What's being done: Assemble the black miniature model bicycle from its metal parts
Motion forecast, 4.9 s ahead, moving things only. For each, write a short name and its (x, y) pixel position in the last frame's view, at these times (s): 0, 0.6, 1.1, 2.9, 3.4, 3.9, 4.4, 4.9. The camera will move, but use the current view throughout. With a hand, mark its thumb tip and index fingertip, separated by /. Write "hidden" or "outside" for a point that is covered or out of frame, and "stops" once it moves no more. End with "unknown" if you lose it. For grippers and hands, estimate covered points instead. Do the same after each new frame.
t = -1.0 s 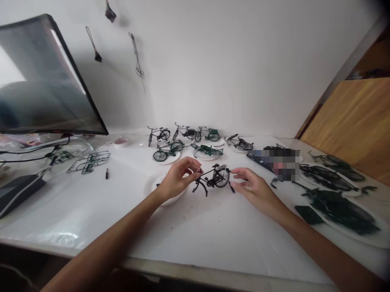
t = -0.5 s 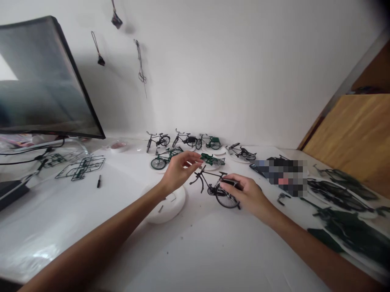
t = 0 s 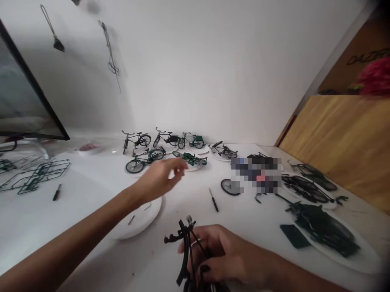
black miniature bicycle frame with rear wheel: (196, 266) outside outside (211, 253) (207, 249) (211, 261) (222, 268) (207, 241)
small black spoked bicycle wheel: (231, 187) (231, 187) (231, 187) (231, 187) (231, 187) (231, 187) (205, 186) (182, 186)
left hand: (182, 171)/(186, 170) (229, 190)/(234, 188) (252, 195)/(251, 200) unknown
right hand: (200, 280)/(180, 252) (224, 289)/(200, 280) outside (187, 229)/(193, 230) (192, 222)/(195, 228) (198, 248)/(200, 244) (215, 274)/(215, 272) (200, 206)/(196, 211)

